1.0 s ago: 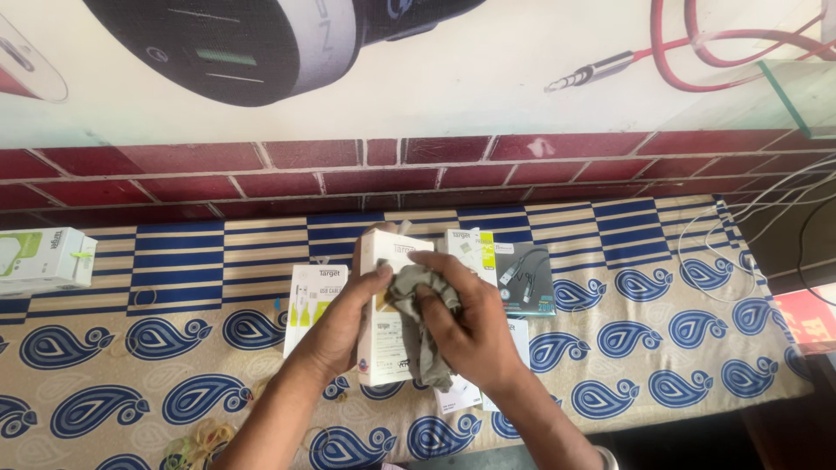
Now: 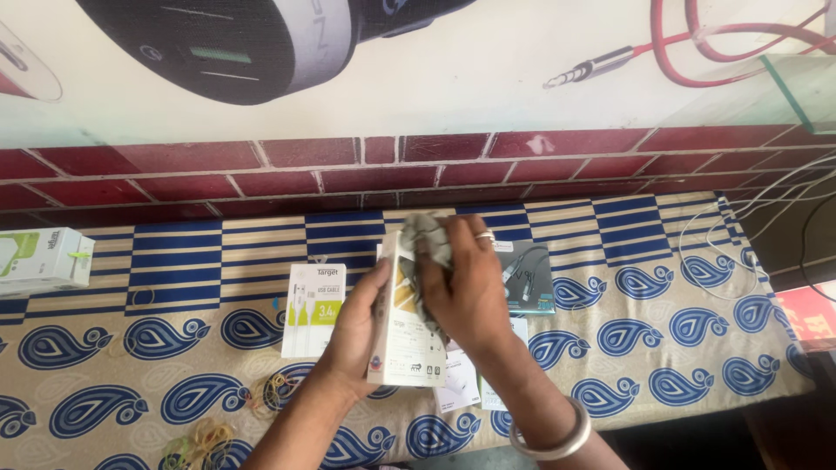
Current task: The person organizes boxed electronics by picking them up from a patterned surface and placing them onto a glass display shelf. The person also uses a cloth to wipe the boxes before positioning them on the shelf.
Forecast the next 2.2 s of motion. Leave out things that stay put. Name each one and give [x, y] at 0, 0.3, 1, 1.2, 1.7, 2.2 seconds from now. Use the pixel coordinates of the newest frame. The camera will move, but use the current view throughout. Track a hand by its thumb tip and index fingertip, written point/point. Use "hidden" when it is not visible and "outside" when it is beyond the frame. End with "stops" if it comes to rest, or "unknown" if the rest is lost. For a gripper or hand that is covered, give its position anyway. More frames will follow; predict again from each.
white Target charger box: [408, 313] [386, 287] [389, 294] [400, 307] [376, 280] [403, 276]
crumpled grey cloth: [425, 255] [391, 328] [389, 301] [414, 288] [422, 285] [397, 292]
white and green Target USB cable box: [313, 309] [313, 309] [313, 309] [313, 309] [313, 309] [320, 285]
left hand: [382, 261]/[432, 264] [358, 249]/[403, 264] [367, 252]/[408, 260] [385, 262]/[391, 242] [361, 274]/[331, 236] [303, 298]/[297, 274]
right hand: [428, 256]/[435, 229] [393, 340]/[394, 309] [392, 310]/[398, 283] [412, 277]/[419, 261] [404, 278]/[412, 261] [383, 290]/[393, 275]

